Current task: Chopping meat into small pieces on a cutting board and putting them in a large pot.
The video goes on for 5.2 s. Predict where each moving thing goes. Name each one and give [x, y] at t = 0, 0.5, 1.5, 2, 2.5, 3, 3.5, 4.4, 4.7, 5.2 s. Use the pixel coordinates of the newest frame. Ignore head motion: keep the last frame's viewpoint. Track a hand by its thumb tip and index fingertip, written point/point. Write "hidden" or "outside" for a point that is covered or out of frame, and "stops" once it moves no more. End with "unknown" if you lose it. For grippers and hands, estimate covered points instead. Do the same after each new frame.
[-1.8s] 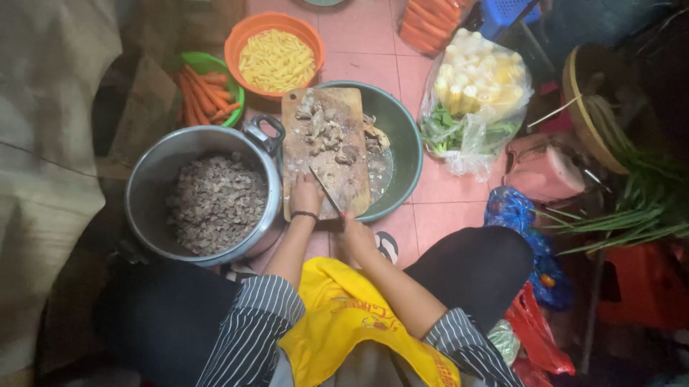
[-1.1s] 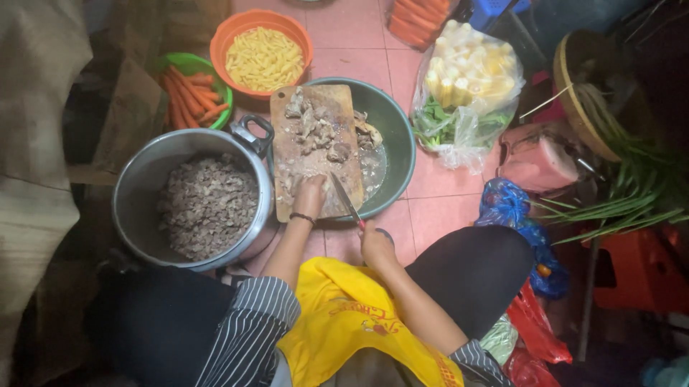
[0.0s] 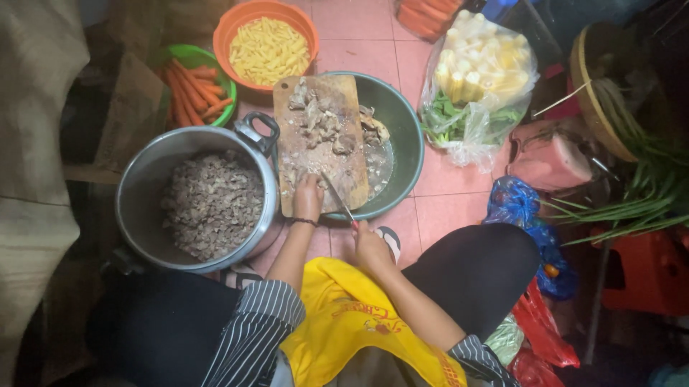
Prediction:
red-handled knife: [340, 202] [346, 211] [337, 216] [354, 195] [346, 201] [346, 200] [334, 200] stops
handful of chopped meat: [314, 174] [313, 186] [315, 188] [327, 187] hidden hidden hidden hidden hidden hidden
small piece of cooked meat: hidden [294, 194] [294, 194] [294, 194] [294, 194] [299, 187] [313, 182] stops
left hand: [319, 188]/[319, 180] [325, 205]/[320, 186] [317, 194]/[314, 187] [332, 201]/[333, 194] [275, 175]/[280, 168] [310, 193]/[303, 194] [317, 188]/[315, 181] [315, 190]/[310, 184] [315, 191]/[310, 183] [311, 187]/[309, 183]
right hand: [356, 233]/[361, 231] [357, 250]/[364, 237] [349, 246]/[354, 237] [364, 225]/[371, 221] [359, 228]/[366, 224] [361, 233]/[367, 227] [355, 235]/[357, 221] [344, 229]/[350, 225] [346, 235]/[351, 226] [350, 236]/[354, 226]

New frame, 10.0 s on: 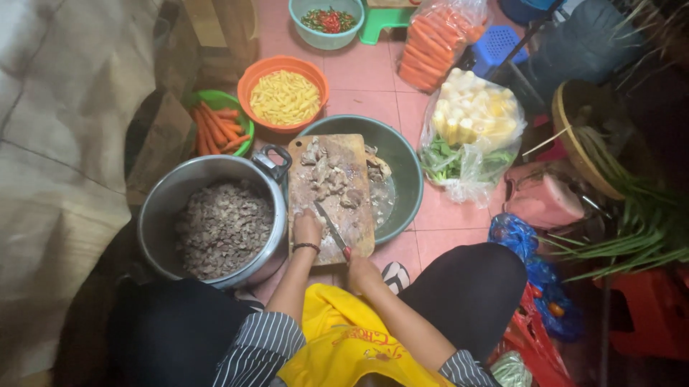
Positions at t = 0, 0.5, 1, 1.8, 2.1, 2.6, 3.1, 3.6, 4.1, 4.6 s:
left hand: [312, 217]/[311, 215] [314, 218]/[314, 217] [317, 221]/[313, 217] [315, 223]/[314, 215] [316, 223]/[314, 215] [317, 223]/[312, 214] [315, 220]/[313, 214] [309, 222]/[317, 216] [324, 224]/[323, 219] [327, 224]/[326, 221]
right hand: [353, 270]/[355, 258] [352, 260]/[353, 262] [358, 261]/[358, 256] [353, 267]/[357, 256] [348, 277]/[357, 261] [341, 261]/[344, 249] [342, 259]/[350, 257] [356, 268]/[365, 257] [359, 270]/[364, 259] [350, 256]/[352, 254]

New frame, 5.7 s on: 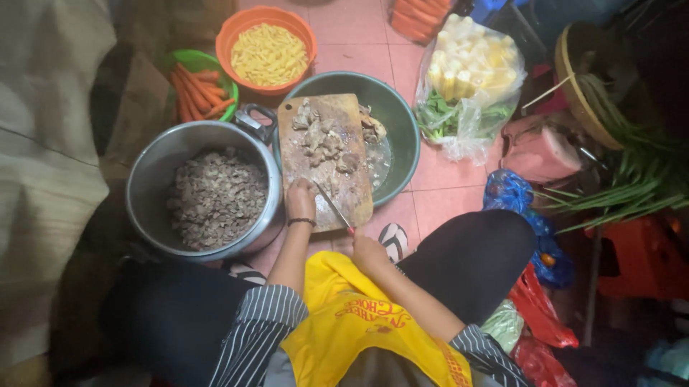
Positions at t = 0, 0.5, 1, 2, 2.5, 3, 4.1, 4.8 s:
red-handled knife: [335, 209] [333, 207] [334, 213] [342, 195] [333, 210] [323, 198] [330, 209] [331, 214]
small piece of cooked meat: [310, 188] [313, 188] [309, 190] [316, 192] [311, 190] [306, 180] [305, 175] [306, 188]
left hand: [310, 191]/[310, 187] [311, 188]/[314, 186] [309, 193]/[309, 189] [313, 197]/[320, 192] [311, 195]/[309, 188] [310, 191]/[311, 187] [309, 172]/[307, 168] [311, 196]/[311, 193]
right hand: [346, 248]/[358, 235] [340, 246]/[351, 229] [352, 247]/[359, 238] [358, 231]/[363, 225] [352, 252]/[360, 237] [337, 224]/[343, 223] [349, 240]/[356, 228] [350, 252]/[356, 241]

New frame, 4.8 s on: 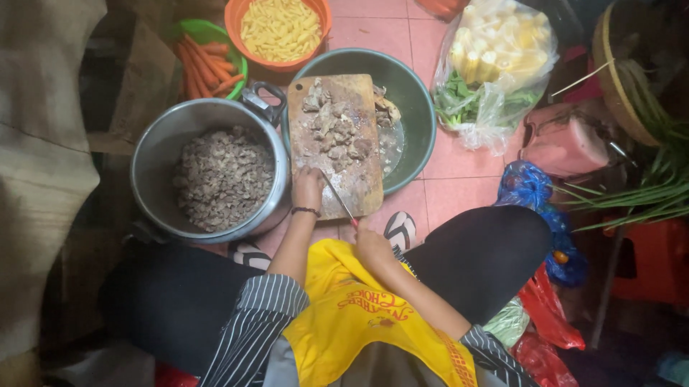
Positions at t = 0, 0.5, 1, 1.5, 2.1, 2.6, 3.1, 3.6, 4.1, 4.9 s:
red-handled knife: [339, 200] [345, 191] [342, 196] [348, 198] [356, 192] [374, 184] [374, 188] [348, 196] [349, 185] [342, 190]
wooden cutting board: [334, 146] [340, 150] [349, 148] [351, 150] [362, 142] [362, 149] [357, 149] [336, 149] [336, 136] [336, 136]
left hand: [319, 181]/[320, 178] [314, 174]/[315, 169] [322, 177]/[321, 168] [326, 178]/[324, 173] [335, 174]/[337, 172] [333, 162]/[320, 159] [330, 163]/[331, 159] [303, 168]/[304, 156] [334, 166]/[332, 159] [320, 159]/[319, 156]
right hand: [356, 240]/[363, 229] [363, 231]/[366, 223] [357, 232]/[363, 225] [368, 233]/[373, 224] [367, 215]/[372, 209] [390, 212]/[395, 210] [389, 219]/[393, 215] [367, 228]/[371, 227] [362, 219]/[367, 216] [349, 228]/[356, 220]

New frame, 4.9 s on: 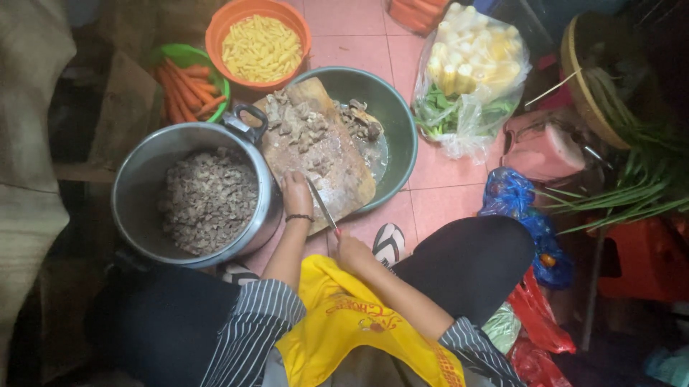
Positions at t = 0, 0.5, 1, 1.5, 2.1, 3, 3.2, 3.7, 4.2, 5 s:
red-handled knife: [324, 210] [355, 201] [350, 207] [348, 210] [351, 211] [347, 206] [345, 205] [336, 193] [323, 207] [321, 196]
chunk of cooked meat: hidden hidden hidden hidden hidden [274, 109] [275, 110] [309, 184] stops
left hand: [300, 180]/[299, 176] [340, 182]/[327, 160] [323, 179]/[327, 167] [329, 176]/[336, 161] [290, 159]/[292, 152] [269, 106]/[262, 110] [276, 118]/[267, 111] [308, 191]/[310, 174] [308, 196]/[305, 183] [312, 196]/[308, 184]
right hand: [333, 247]/[341, 238] [364, 234]/[368, 227] [364, 246]/[367, 239] [363, 245]/[368, 240] [365, 246]/[371, 240] [367, 239]/[370, 233] [367, 239]/[368, 235] [354, 228]/[358, 226] [343, 244]/[347, 238] [335, 227]/[340, 223]

